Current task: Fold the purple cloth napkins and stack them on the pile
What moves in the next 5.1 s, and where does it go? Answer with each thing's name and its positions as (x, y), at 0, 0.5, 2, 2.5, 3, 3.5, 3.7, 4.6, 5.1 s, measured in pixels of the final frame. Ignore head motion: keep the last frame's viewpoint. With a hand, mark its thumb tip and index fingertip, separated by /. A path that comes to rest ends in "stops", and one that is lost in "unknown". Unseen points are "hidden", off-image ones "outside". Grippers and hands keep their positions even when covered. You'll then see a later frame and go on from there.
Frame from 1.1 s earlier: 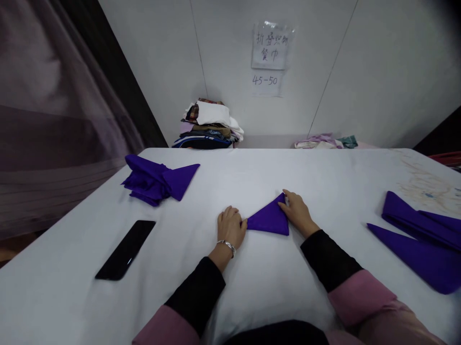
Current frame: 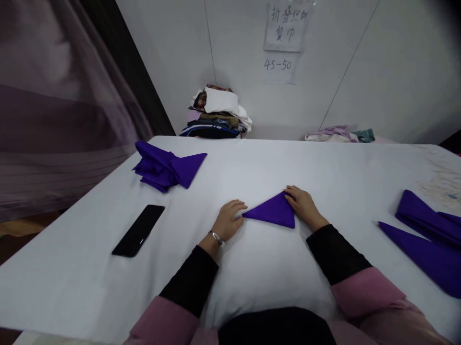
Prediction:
left hand: (243, 217)/(248, 209) (243, 213)/(252, 213) (243, 216)/(249, 212) (263, 214)/(264, 204) (283, 233)/(277, 210) stops

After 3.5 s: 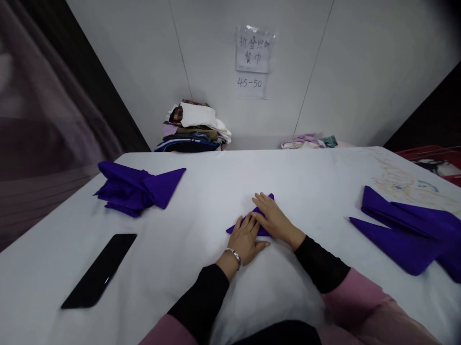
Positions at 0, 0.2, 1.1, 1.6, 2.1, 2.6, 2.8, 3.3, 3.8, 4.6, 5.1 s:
right hand: (256, 212)/(252, 198) (254, 217)/(255, 202) (274, 197)/(269, 191) (272, 197)/(268, 197) (272, 196)/(269, 196) (257, 203)/(256, 191) (255, 210)/(259, 196) (263, 202)/(263, 193) (252, 230)/(255, 210) (252, 234)/(256, 211) (250, 238)/(256, 209)

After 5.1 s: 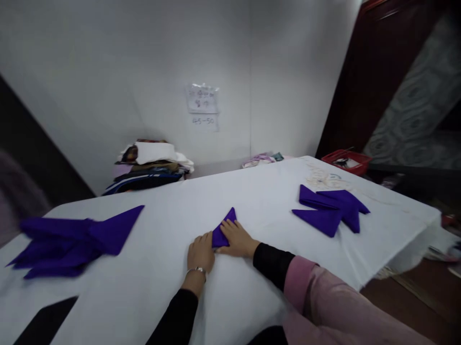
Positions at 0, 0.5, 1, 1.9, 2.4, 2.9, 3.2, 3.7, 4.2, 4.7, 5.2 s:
purple cloth napkin: (223, 231) (226, 231) (228, 232) (228, 229) (230, 229) (223, 255) (222, 253) (219, 255) (227, 245) (226, 258) (222, 253)
left hand: (207, 245)/(213, 233) (213, 250)/(215, 239) (216, 254)/(218, 243) (219, 254)/(220, 244) (229, 250)/(222, 239) (211, 234)/(211, 230) (209, 236)/(206, 230) (203, 236)/(194, 228) (211, 242)/(207, 231) (215, 249)/(221, 250) (214, 246)/(216, 247)
right hand: (215, 253)/(220, 226) (224, 253)/(220, 230) (230, 251)/(223, 233) (225, 236)/(224, 236) (231, 238)/(230, 233) (229, 260)/(222, 248) (228, 259)/(222, 247) (221, 239)/(216, 228) (223, 232)/(214, 222) (219, 247)/(205, 238) (216, 237)/(207, 223)

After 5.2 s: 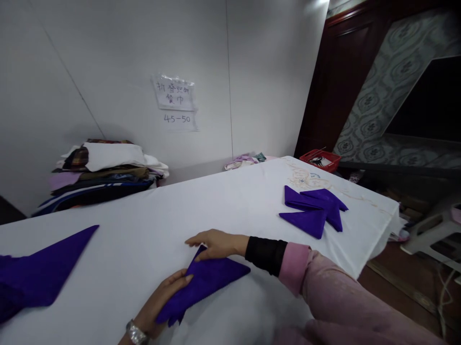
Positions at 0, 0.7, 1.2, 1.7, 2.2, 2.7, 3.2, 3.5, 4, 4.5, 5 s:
purple cloth napkin: (205, 281) (208, 258) (218, 255) (217, 256) (242, 228) (271, 194) (272, 194) (272, 195) (275, 192) (277, 193) (279, 198)
left hand: (194, 275)/(197, 274) (205, 266)/(204, 256) (217, 268)/(217, 261) (215, 267)/(216, 263) (221, 269)/(221, 268) (219, 271)/(220, 271) stops
right hand: (196, 261)/(184, 244) (225, 248)/(219, 243) (227, 249)/(229, 236) (229, 240)/(226, 244) (245, 229)/(244, 217) (276, 182)/(275, 182) unknown

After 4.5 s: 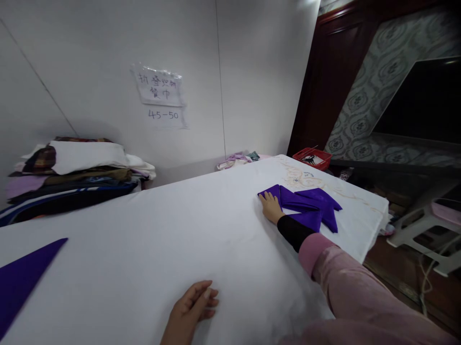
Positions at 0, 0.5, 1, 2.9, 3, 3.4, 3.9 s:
purple cloth napkin: (17, 287) (17, 287) (17, 287) (205, 257) (206, 264) (191, 282) (194, 280)
left hand: (211, 288)/(212, 285) (213, 290)/(214, 286) (195, 288)/(196, 291) (165, 315)/(171, 295) (188, 331)/(190, 309) (170, 307)/(164, 296) (179, 323)/(183, 297)
right hand: (265, 206)/(260, 195) (237, 259)/(225, 243) (217, 304)/(205, 297) (199, 267)/(191, 262) (200, 267)/(194, 262) (189, 283)/(179, 281) (197, 260)/(189, 263)

